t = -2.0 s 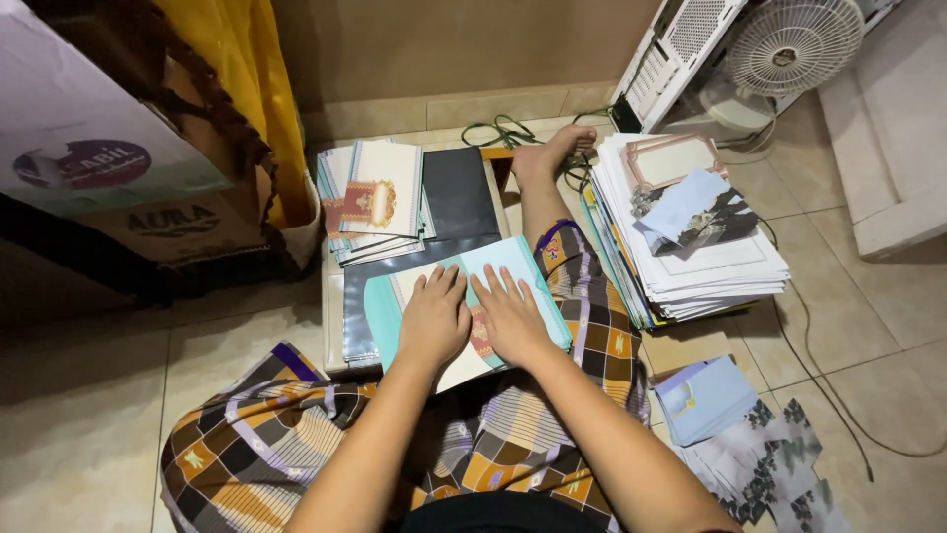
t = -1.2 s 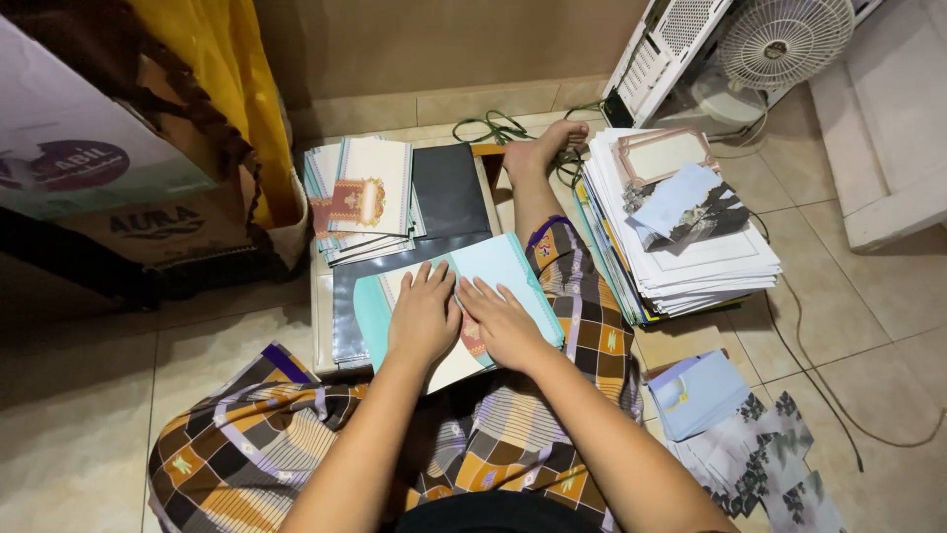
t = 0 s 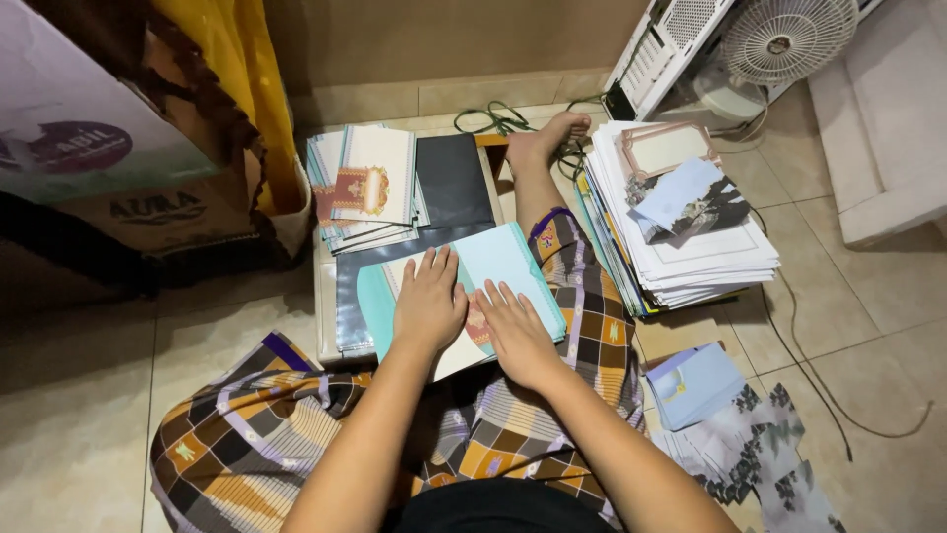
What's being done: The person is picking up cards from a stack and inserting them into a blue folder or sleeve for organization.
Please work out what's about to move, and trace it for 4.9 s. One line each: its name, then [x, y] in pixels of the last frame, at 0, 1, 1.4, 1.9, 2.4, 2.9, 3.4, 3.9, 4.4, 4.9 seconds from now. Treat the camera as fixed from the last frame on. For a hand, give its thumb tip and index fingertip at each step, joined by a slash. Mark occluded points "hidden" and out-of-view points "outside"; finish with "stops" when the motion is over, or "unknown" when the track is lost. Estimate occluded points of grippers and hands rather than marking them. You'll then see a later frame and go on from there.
left hand: [458, 286]/[453, 255] [455, 307]/[445, 273] [451, 269]/[440, 238] [462, 300]/[460, 268] [459, 294]/[452, 261] [453, 294]/[450, 259] [453, 287]/[442, 255] [442, 291]/[435, 257] [437, 289]/[423, 255] [433, 291]/[427, 265]
right hand: [491, 323]/[479, 291] [472, 297]/[448, 266] [492, 335]/[466, 301] [485, 309]/[472, 279] [473, 280]/[459, 247] [476, 299]/[462, 267] [485, 310]/[472, 280] [465, 283]/[451, 255] [461, 274]/[435, 248] [451, 349]/[461, 290]

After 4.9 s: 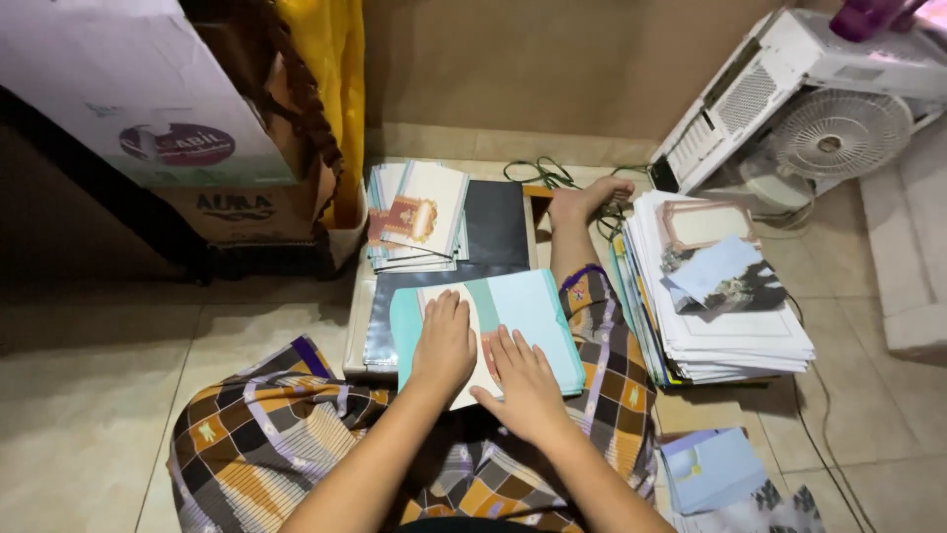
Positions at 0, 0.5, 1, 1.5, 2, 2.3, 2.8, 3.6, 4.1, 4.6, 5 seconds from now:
left hand: [466, 331]/[465, 306] [473, 334]/[476, 309] [483, 343]/[494, 322] [479, 331]/[474, 297] [482, 328]/[473, 296] [474, 324]/[468, 293] [484, 327]/[476, 294] [480, 328]/[472, 296] [486, 329]/[480, 298] [484, 330]/[478, 298] [515, 387]/[504, 349]
right hand: [474, 391]/[493, 336] [524, 363]/[514, 322] [522, 361]/[507, 315] [504, 380]/[504, 322] [504, 359]/[494, 326] [485, 313]/[473, 284] [499, 328]/[487, 298] [495, 325]/[482, 294] [518, 373]/[495, 336] [502, 339]/[487, 307] [530, 343]/[510, 335]

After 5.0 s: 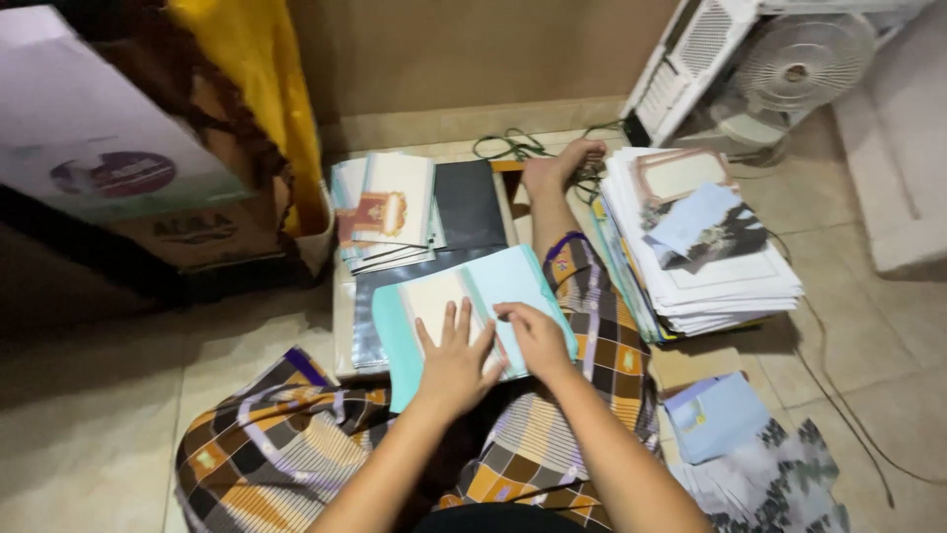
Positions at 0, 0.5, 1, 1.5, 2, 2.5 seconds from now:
cream and teal invitation card with ornate red-gold emblem: [456, 326] [433, 348] [398, 165] [387, 198] stops
light blue invitation card with teal edges: [506, 293] [506, 293] [506, 293] [506, 293] [506, 293] [476, 321]
left hand: [505, 362]/[491, 327] [464, 403]/[467, 341] [379, 207]/[389, 178] [474, 298]/[473, 264] [501, 322]/[494, 273] [473, 317]/[481, 312]
right hand: [515, 317]/[494, 312] [515, 313]/[500, 308] [513, 319]/[496, 313] [512, 319]/[498, 313] [528, 344]/[565, 306] [511, 344]/[531, 305]

